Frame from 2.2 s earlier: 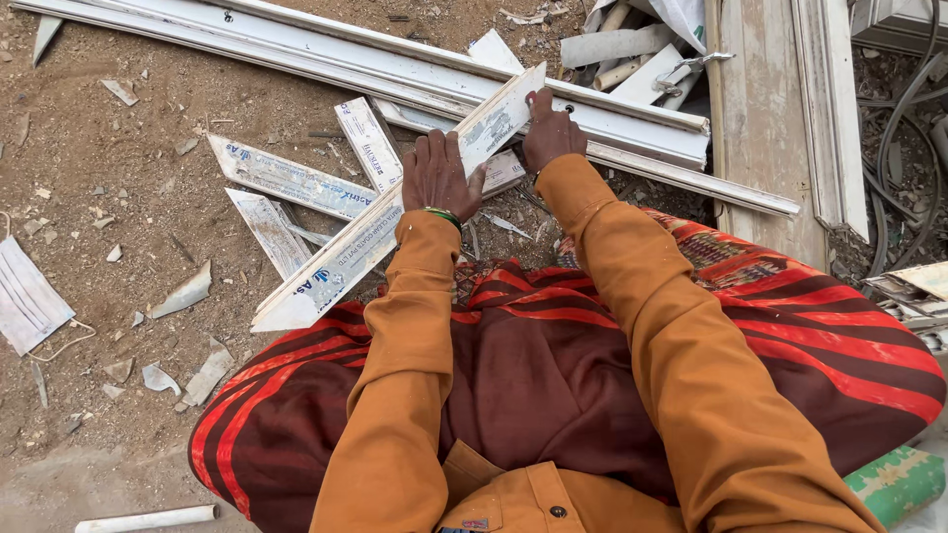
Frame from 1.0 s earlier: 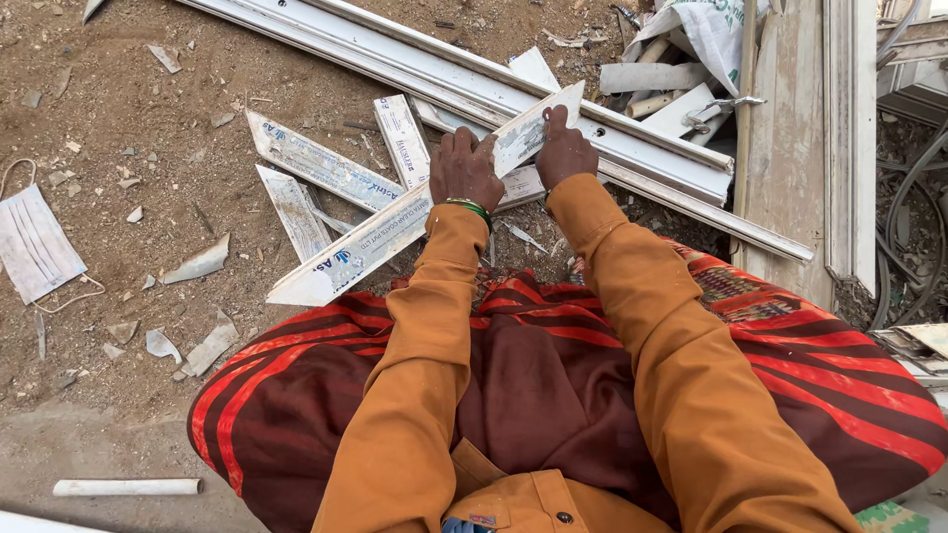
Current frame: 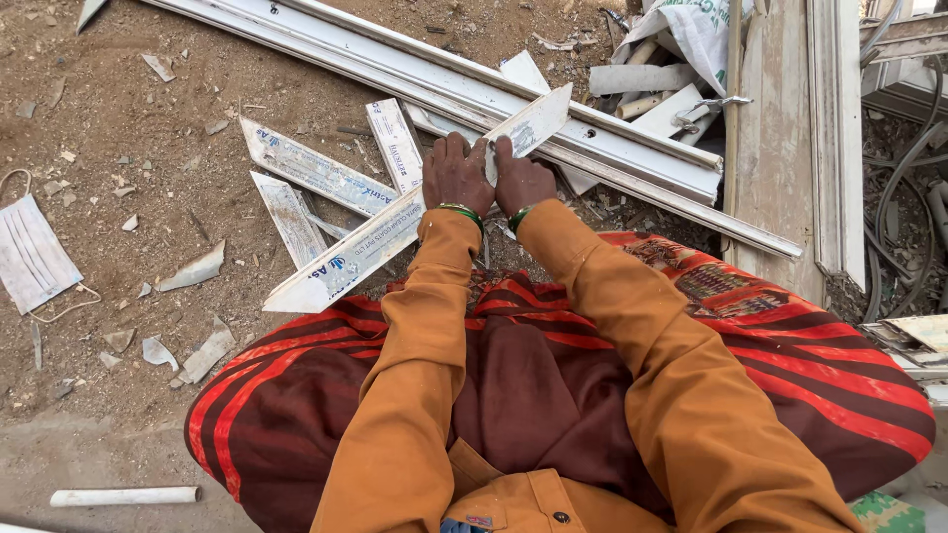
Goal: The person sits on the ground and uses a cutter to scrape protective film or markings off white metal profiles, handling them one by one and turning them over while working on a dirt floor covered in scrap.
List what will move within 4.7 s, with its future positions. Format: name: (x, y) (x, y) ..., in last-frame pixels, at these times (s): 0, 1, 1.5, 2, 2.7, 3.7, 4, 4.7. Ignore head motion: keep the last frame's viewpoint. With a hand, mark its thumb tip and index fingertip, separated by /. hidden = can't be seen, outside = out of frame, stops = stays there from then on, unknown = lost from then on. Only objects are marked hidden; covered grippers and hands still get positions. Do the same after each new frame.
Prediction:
left hand: (477, 168)/(480, 141) (478, 175)/(485, 145) (481, 171)/(487, 138) (492, 187)/(482, 143) stops
right hand: (506, 164)/(506, 148) (530, 142)/(535, 124) (502, 172)/(509, 162) (522, 154)/(525, 124) (530, 142)/(534, 124) (530, 139)/(537, 124) (505, 173)/(514, 142) (528, 143)/(536, 127)

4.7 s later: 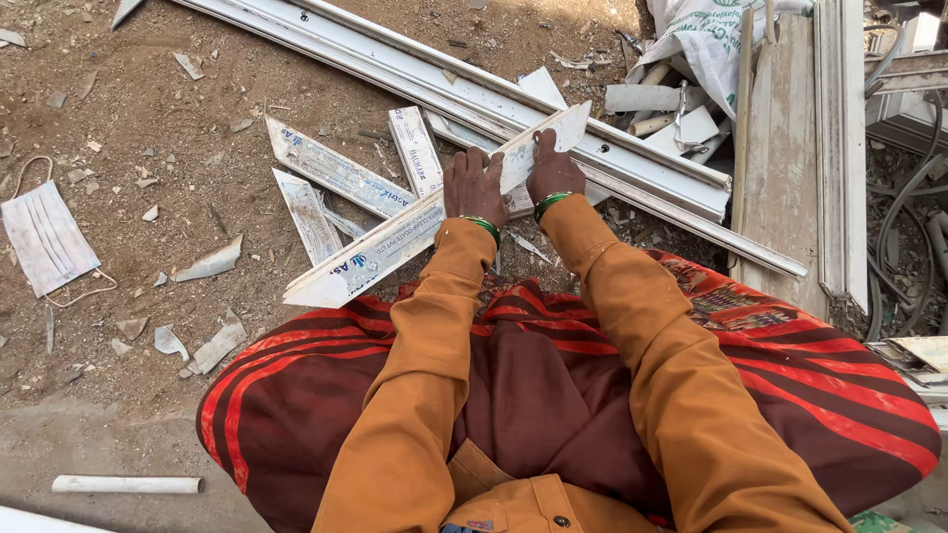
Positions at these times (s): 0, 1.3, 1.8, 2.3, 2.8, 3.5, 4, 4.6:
white mitred profile with printed film: (440, 209) (434, 212) (432, 210) (427, 211) (425, 214) (401, 243) (408, 244) (462, 187)
red-handled cutter with blue tape: hidden hidden hidden hidden hidden hidden (870, 178) (653, 236)
left hand: (501, 197)/(495, 153) (499, 201)/(493, 153) (497, 204)/(489, 156) (487, 208)/(485, 159) (481, 211)/(483, 161) (452, 220)/(453, 180) (462, 231)/(453, 182) (500, 177)/(513, 143)
right hand: (535, 155)/(543, 141) (528, 185)/(530, 167) (549, 160)/(555, 131) (526, 178)/(527, 156) (551, 144)/(553, 136) unknown

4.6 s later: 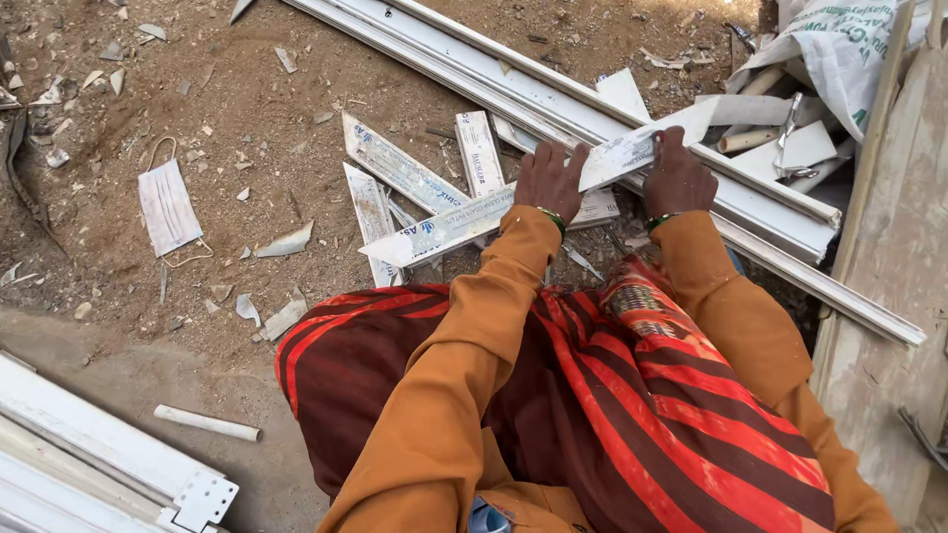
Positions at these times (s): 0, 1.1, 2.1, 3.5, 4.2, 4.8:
white mitred profile with printed film: (526, 190) (505, 186) (505, 189) (517, 188) stops
red-handled cutter with blue tape: (733, 261) (717, 277) hidden (718, 261) hidden hidden
left hand: (567, 182)/(584, 147) (565, 154)/(583, 122) (564, 163)/(584, 130) (575, 158)/(585, 134) stops
right hand: (651, 151)/(657, 142) (631, 169)/(633, 167) (666, 160)/(659, 152) (622, 162)/(627, 152) (660, 138)/(666, 128) (638, 147)/(647, 127)

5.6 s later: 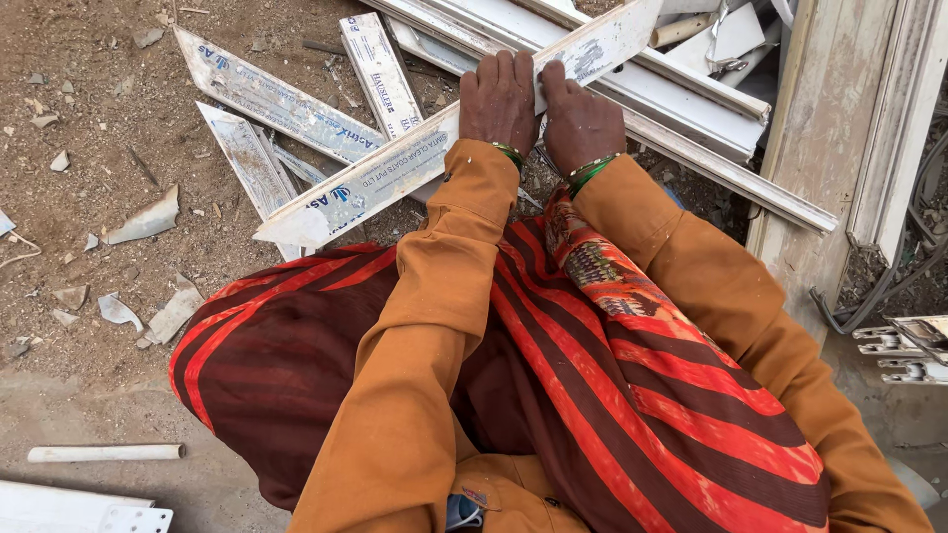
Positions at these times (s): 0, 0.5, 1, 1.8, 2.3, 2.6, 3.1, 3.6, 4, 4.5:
red-handled cutter with blue tape: (673, 197) hidden hidden (676, 200) hidden hidden hidden hidden hidden (693, 172)
left hand: (526, 88)/(520, 65) (525, 111)/(513, 74) (517, 106)/(511, 76) (510, 104)/(511, 69) (508, 106)/(511, 77) (506, 103)/(513, 72) (507, 99)/(515, 74) (507, 100)/(517, 64) (506, 101)/(514, 75) (502, 99)/(533, 44)
right hand: (556, 99)/(560, 78) (596, 80)/(602, 41) (603, 54)/(612, 39) (568, 99)/(570, 73) (613, 72)/(625, 42) (611, 71)/(615, 47) (608, 71)/(612, 34) (560, 93)/(566, 76) (612, 51)/(621, 34) (556, 101)/(555, 91)

